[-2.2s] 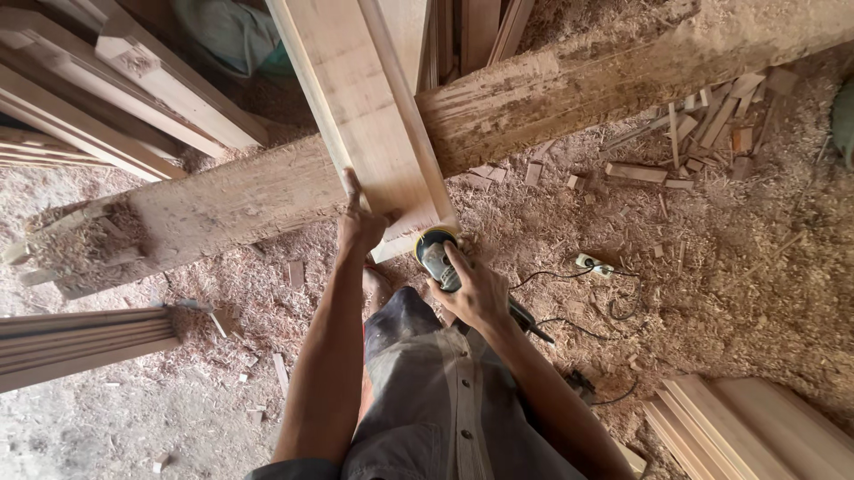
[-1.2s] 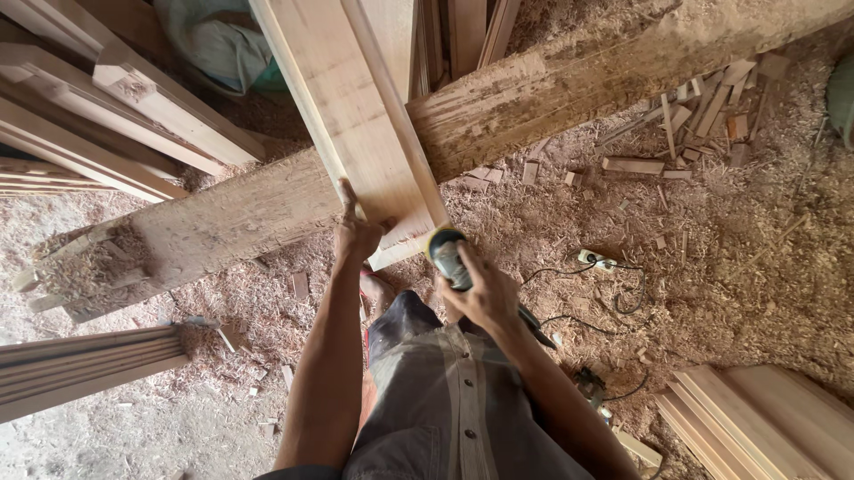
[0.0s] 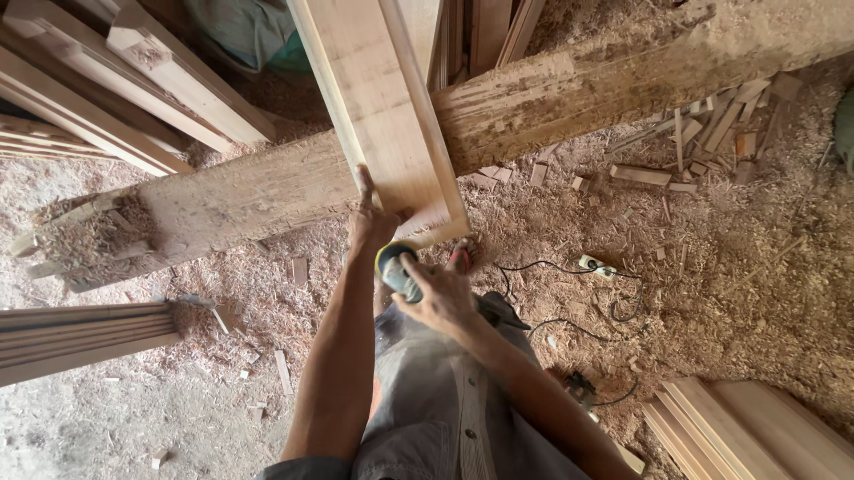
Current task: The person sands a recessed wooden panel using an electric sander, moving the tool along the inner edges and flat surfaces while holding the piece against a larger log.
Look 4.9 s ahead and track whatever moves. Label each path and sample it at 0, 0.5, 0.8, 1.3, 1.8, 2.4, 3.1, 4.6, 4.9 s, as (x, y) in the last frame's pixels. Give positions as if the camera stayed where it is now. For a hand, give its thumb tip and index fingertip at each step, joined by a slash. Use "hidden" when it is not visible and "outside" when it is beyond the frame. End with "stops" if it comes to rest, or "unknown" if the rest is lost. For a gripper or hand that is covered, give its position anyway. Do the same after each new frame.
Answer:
pale recessed wooden panel: (378, 101) (371, 106) (365, 147) (377, 154) (422, 143) (439, 145) (434, 144) (401, 166) (399, 164)
corded electric sander with yellow disc: (404, 276) (526, 272) (637, 268) (665, 254) (603, 226) (352, 260) (316, 254) (605, 177) (601, 185)
left hand: (413, 211)/(350, 169) (431, 221)/(393, 221) (460, 233)/(464, 237) (406, 185)/(415, 187) (383, 206)/(383, 204) (313, 204)/(268, 170) (315, 198)/(268, 163) (314, 186)/(241, 186) (314, 185)/(243, 185)
right hand: (395, 298)/(404, 253) (511, 285)/(536, 253) (620, 274)/(656, 254) (645, 257)/(687, 237) (582, 232)/(616, 209) (345, 277)/(358, 236) (306, 275)/(317, 229) (597, 187)/(623, 157) (590, 196)/(617, 168)

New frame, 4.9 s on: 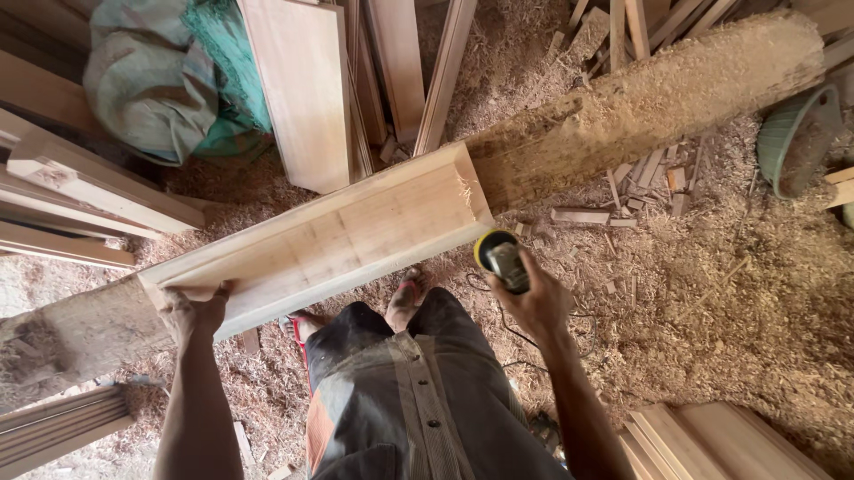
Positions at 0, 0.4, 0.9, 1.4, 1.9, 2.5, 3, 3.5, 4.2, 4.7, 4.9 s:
pale recessed wooden panel: (324, 243) (324, 239) (318, 240) (328, 239) (348, 234) (365, 224) (366, 220) (368, 217) (357, 215) (360, 215) (366, 212)
corded electric sander with yellow disc: (506, 264) (474, 261) (488, 256) (427, 279) (366, 303) (300, 331) (253, 350) (220, 366) (221, 364) stops
left hand: (232, 281)/(158, 288) (230, 277)/(157, 285) (229, 276)/(154, 288) (229, 277)/(154, 273) (219, 284)/(168, 269) (229, 281)/(186, 260) (236, 280)/(198, 257) (234, 280)/(197, 257) (227, 280)/(187, 256) stops
right hand: (496, 277)/(520, 245) (461, 275)/(485, 239) (474, 269)/(496, 237) (416, 299)/(435, 254) (356, 323)/(371, 278) (292, 352)/(303, 304) (247, 371)/(256, 323) (213, 388)/(218, 339) (218, 385)/(216, 336) (224, 382)/(218, 337) (225, 382)/(219, 338)

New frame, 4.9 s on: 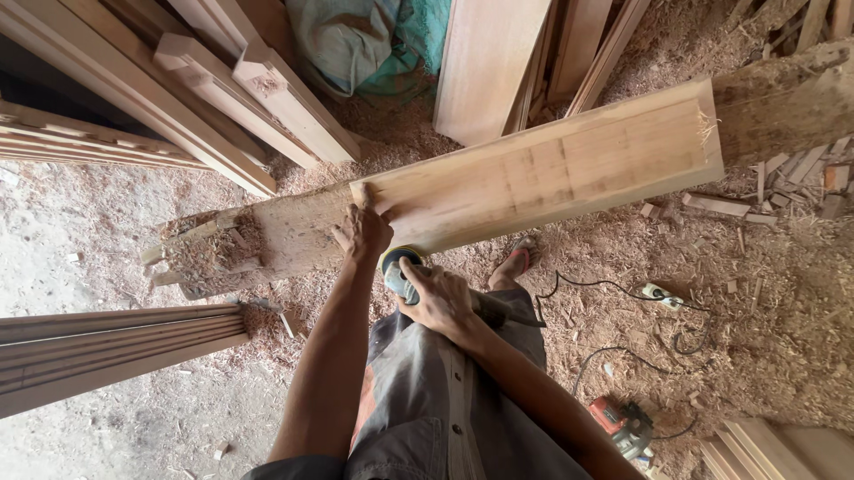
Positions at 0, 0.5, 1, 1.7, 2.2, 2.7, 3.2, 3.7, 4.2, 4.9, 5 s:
pale recessed wooden panel: (538, 168) (533, 177) (512, 184) (515, 178) (545, 166) (541, 168) (543, 172) (515, 96) (515, 120) (521, 132) (519, 130)
corded electric sander with yellow disc: (404, 280) (485, 263) (608, 237) (551, 243) (426, 270) (441, 304) (614, 328) (685, 378) (593, 342) (512, 305) (515, 303)
left hand: (391, 215)/(361, 184) (391, 214)/(360, 183) (372, 217)/(345, 189) (372, 215)/(347, 182) (400, 205)/(368, 178) (396, 206)/(361, 186) (429, 273)/(409, 265) (515, 236)/(518, 238) (520, 245)/(466, 200) (524, 244)/(477, 196) (524, 244)/(476, 198)
right hand: (398, 298)/(402, 257) (475, 279)/(491, 239) (595, 248)/(623, 216) (539, 258)/(563, 221) (415, 288)/(431, 244) (434, 320)/(449, 286) (593, 333)/(632, 319) (670, 387)/(711, 375) (580, 353)/(609, 322) (500, 322)/(522, 284) (503, 321)/(526, 284)

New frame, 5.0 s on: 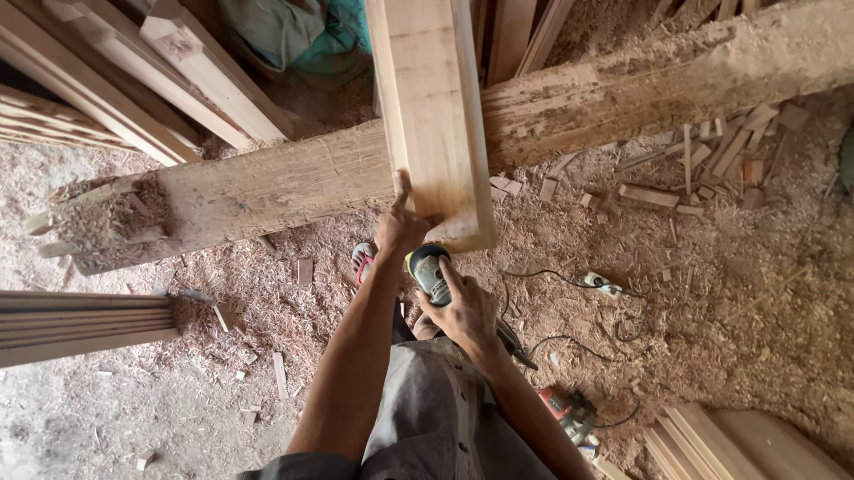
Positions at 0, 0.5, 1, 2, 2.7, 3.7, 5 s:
pale recessed wooden panel: (431, 101) (433, 109) (438, 107) (437, 110) (438, 112) (444, 119) (441, 108)
corded electric sander with yellow disc: (432, 277) (475, 275) (440, 278) (472, 276) (428, 292) (430, 294) (476, 274)
right hand: (421, 296)/(443, 257) (462, 289)/(490, 256) (429, 297)/(452, 259) (458, 291)/(487, 260) (416, 309)/(438, 269) (419, 311)/(438, 271) (463, 289)/(490, 261)

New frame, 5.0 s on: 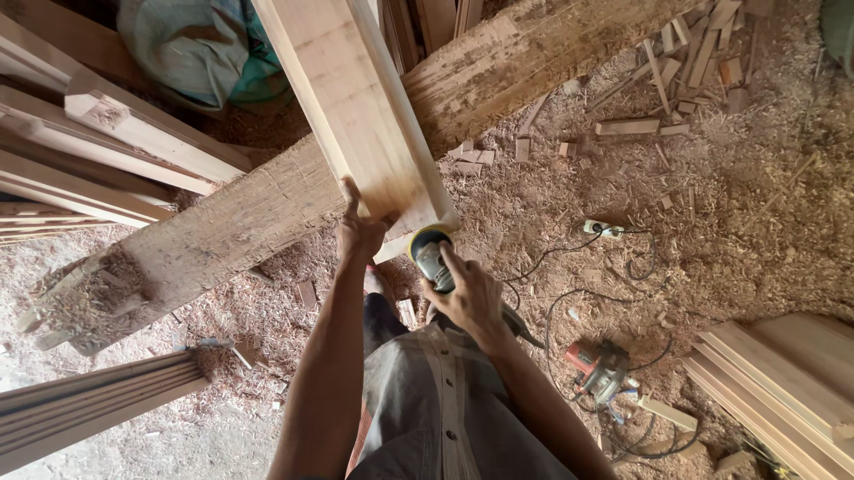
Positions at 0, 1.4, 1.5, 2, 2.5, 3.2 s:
pale recessed wooden panel: (352, 107) (367, 108) (367, 109) (368, 102) (365, 83) (349, 52)
corded electric sander with yellow disc: (435, 263) (402, 278) (397, 284) (430, 266) (438, 285) (625, 238)
left hand: (399, 211)/(337, 177) (405, 214)/(348, 181) (407, 214)/(350, 179) (406, 214)/(349, 182) (410, 212)/(361, 188) (419, 200)/(399, 192)
right hand: (426, 281)/(445, 246) (394, 299)/(406, 254) (388, 302)/(398, 259) (422, 286)/(437, 245) (427, 306)/(444, 268) (609, 239)/(643, 223)

